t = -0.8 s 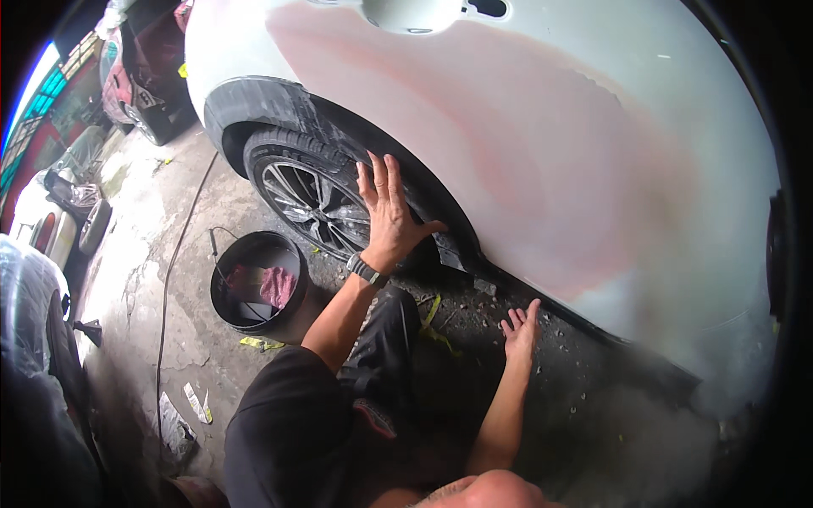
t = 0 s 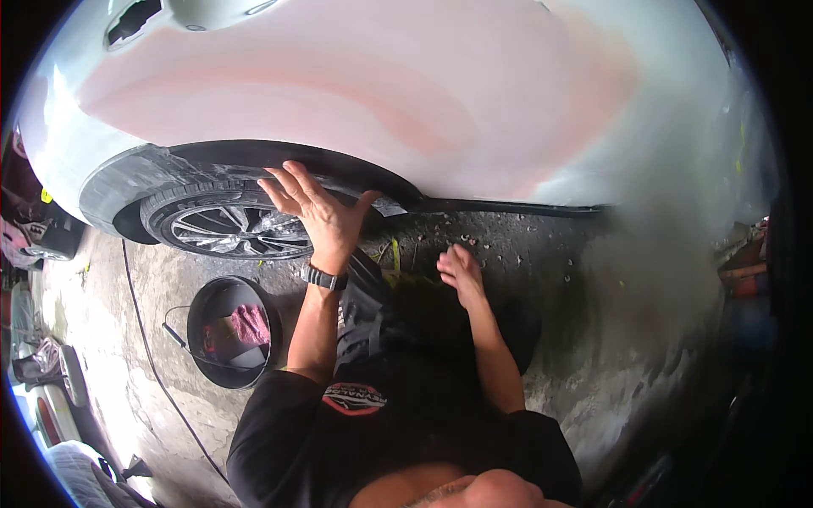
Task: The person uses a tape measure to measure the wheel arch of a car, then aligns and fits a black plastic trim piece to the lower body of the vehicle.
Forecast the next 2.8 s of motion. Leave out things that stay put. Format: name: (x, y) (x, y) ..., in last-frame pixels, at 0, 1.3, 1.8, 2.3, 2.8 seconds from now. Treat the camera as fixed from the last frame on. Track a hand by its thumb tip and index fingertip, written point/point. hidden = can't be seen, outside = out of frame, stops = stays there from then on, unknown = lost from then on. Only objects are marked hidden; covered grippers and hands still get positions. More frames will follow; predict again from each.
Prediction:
long curved black plastic trim piece: (426, 203) (423, 208) (421, 207) (398, 214) (407, 351)
left hand: (382, 197)/(286, 164) (375, 202)/(269, 178) (382, 201)/(277, 178) (381, 219)/(277, 201) (304, 306)/(298, 318)
right hand: (457, 247)/(454, 246) (459, 207)/(458, 212) (470, 211)/(460, 210) (464, 222)/(459, 220) (459, 332)/(455, 327)

